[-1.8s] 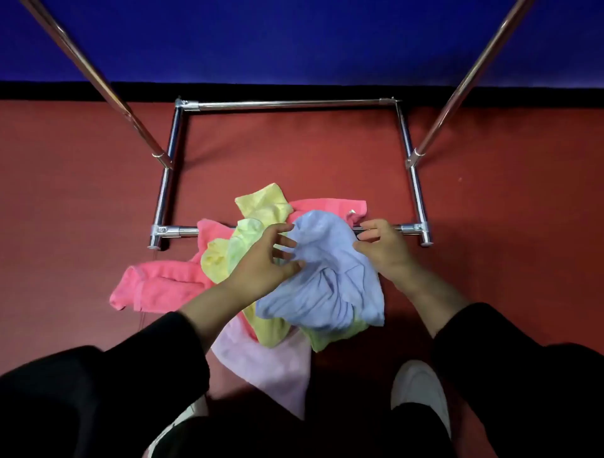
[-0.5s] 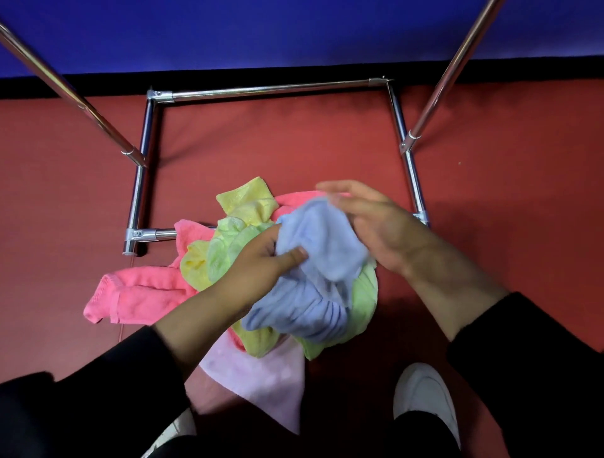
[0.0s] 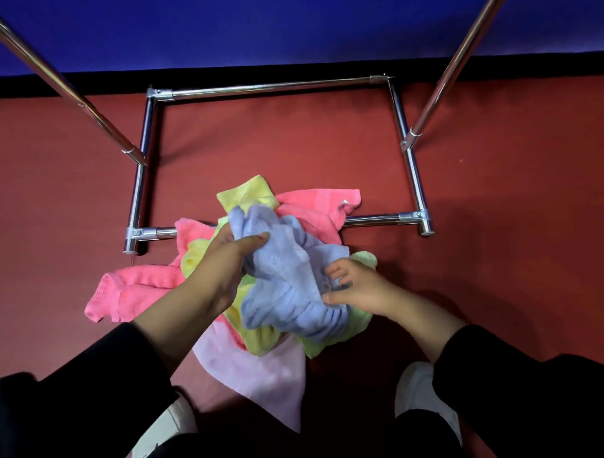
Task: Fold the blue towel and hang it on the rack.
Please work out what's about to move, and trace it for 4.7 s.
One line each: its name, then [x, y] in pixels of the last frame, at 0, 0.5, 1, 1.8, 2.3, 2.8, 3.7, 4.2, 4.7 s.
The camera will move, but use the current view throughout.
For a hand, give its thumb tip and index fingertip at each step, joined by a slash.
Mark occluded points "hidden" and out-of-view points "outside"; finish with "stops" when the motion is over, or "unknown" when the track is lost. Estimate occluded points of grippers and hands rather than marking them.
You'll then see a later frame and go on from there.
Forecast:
light blue towel: [291, 274] [286, 252] [294, 274] [300, 276] [301, 286] [301, 285] hidden hidden hidden
left hand: [269, 235]/[274, 227] [287, 191]/[278, 187] [303, 269]/[296, 255] [305, 233]/[316, 232] [255, 251]/[270, 262] [245, 269]/[248, 267] unknown
right hand: [324, 303]/[324, 279] [291, 266]/[302, 269] [297, 243]/[302, 244] [342, 250]/[343, 252] [362, 272]/[365, 278] [382, 262]/[383, 267] unknown

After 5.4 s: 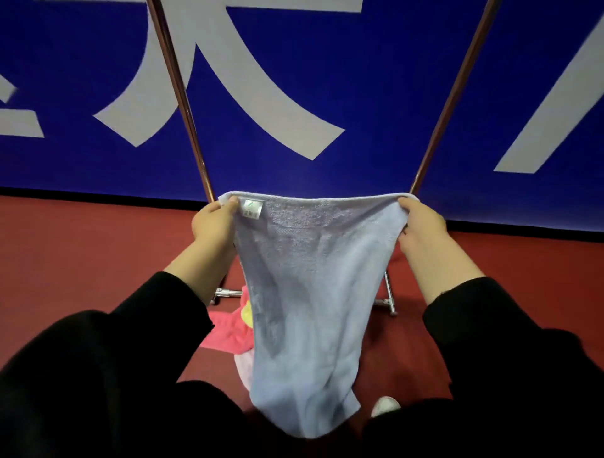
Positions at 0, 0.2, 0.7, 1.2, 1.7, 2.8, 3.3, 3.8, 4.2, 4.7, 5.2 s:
light blue towel: [310, 307] [306, 315] [309, 333] [311, 310] [307, 303] [312, 300] [310, 301] [303, 296] [311, 299] [307, 301] [300, 297]
left hand: [238, 200]/[242, 202] [249, 224]/[250, 227] [280, 242]/[282, 248] [276, 228]/[282, 236] [297, 219]/[305, 226] [321, 223]/[333, 227] [319, 226]/[325, 228] [295, 213]/[300, 218] [317, 224]/[319, 225] [303, 218]/[305, 222] [279, 212]/[285, 218]
right hand: [392, 199]/[395, 202] [378, 230]/[380, 231] [334, 254]/[337, 255] [359, 242]/[366, 249] [337, 246]/[321, 232] [324, 234]/[331, 237] [319, 245]/[331, 246] [330, 273]/[347, 274] [336, 237]/[361, 249] [346, 238]/[359, 251] [341, 249]/[345, 246]

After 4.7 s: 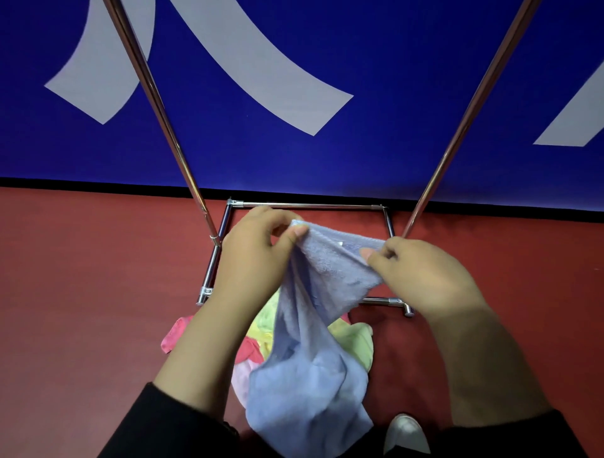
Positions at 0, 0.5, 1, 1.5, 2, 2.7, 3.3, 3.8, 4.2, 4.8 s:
light blue towel: [310, 340] [299, 335] [311, 346] [306, 340] [323, 371] outside [332, 377] [319, 361] [313, 359] [307, 349]
left hand: [302, 222]/[304, 227] [268, 212]/[276, 222] [325, 240]/[333, 243] [294, 216]/[293, 227] [245, 155]/[255, 175] [222, 116]/[299, 222] [264, 199]/[272, 212] [263, 217]/[265, 233] [263, 213]/[268, 225] [267, 207]/[274, 214]
right hand: [363, 248]/[380, 264] [355, 263]/[361, 258] [335, 281]/[339, 228] [369, 259]/[378, 258] [430, 204]/[444, 211] unknown

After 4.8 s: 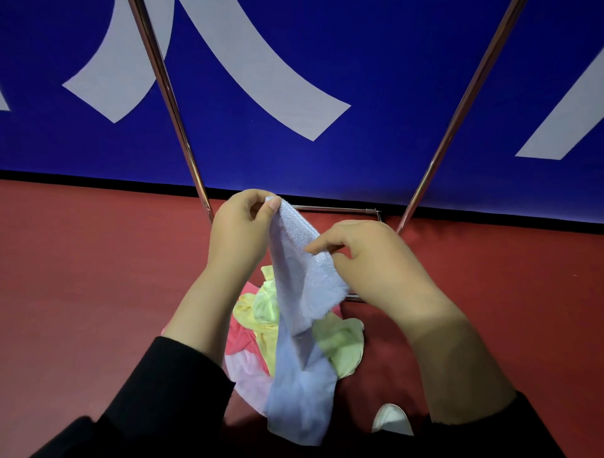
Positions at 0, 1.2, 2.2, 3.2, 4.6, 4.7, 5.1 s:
light blue towel: [304, 316] [321, 321] [326, 319] hidden [356, 317] [355, 319] [347, 329]
left hand: [273, 196]/[278, 202] [315, 214]/[323, 219] [342, 213]/[345, 220] unknown
right hand: [344, 254]/[303, 246] [318, 237]/[324, 238] [338, 214]/[352, 224] unknown

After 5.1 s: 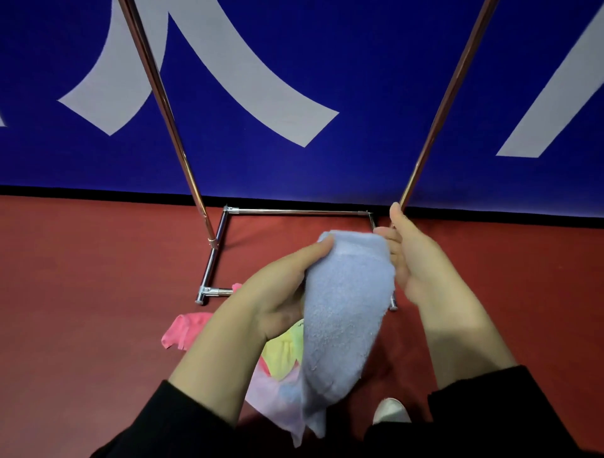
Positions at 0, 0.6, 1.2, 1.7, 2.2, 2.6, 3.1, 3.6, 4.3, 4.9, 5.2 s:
light blue towel: [342, 316] [303, 269] [294, 271] [320, 297] [326, 307] [328, 309] [319, 296] [330, 311] [343, 297] [329, 299] [319, 297]
left hand: [333, 242]/[355, 256] [283, 207]/[307, 209] [256, 200]/[281, 203] [270, 263]/[275, 268] [322, 223]/[317, 273] [313, 218]/[298, 251] [288, 224]/[295, 274] [339, 243]/[344, 272] [329, 232]/[312, 281] [332, 242]/[324, 270] [311, 239]/[303, 268]
right hand: [388, 205]/[367, 231] [314, 267]/[303, 250] [299, 318]/[287, 292] [326, 259]/[315, 264] [325, 279]/[311, 285] [325, 287]/[326, 291] [344, 265]/[352, 265] [328, 270]/[338, 275] [343, 258]/[341, 263] [333, 263]/[335, 263] [327, 266]/[330, 263]

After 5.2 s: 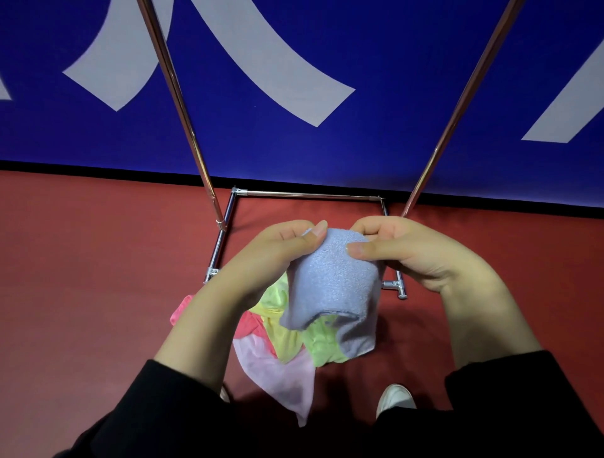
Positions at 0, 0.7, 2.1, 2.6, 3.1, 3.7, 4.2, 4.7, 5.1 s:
light blue towel: [335, 285] [242, 260] outside outside outside outside outside outside outside
left hand: [330, 224]/[318, 254] [228, 157]/[253, 197] outside unknown
right hand: [346, 253]/[348, 250] [254, 203]/[256, 209] outside unknown

